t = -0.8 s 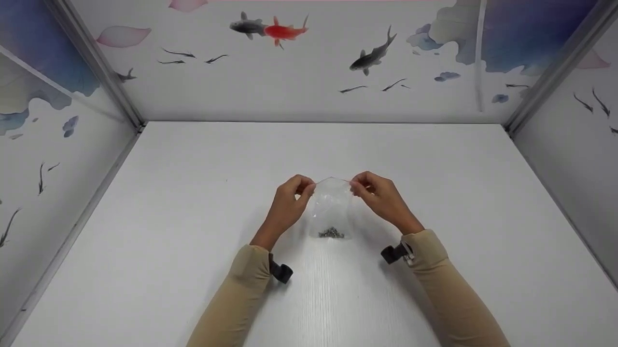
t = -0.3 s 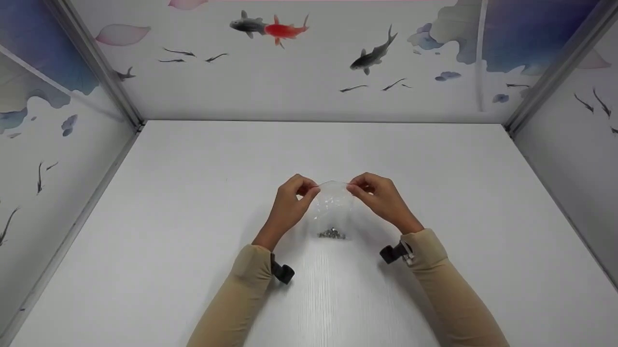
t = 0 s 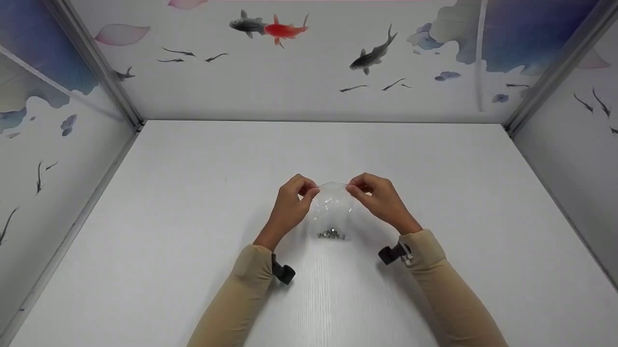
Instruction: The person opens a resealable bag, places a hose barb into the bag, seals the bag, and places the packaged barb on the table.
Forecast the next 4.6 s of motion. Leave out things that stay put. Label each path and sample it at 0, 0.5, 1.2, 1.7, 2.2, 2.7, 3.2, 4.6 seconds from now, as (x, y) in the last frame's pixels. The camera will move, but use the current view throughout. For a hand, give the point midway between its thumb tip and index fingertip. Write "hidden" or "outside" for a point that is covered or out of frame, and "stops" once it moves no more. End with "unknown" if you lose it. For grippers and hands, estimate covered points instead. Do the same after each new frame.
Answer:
left hand: (323, 191) (326, 192) (329, 192) (333, 193) (334, 194) (329, 193) (325, 194) (324, 178)

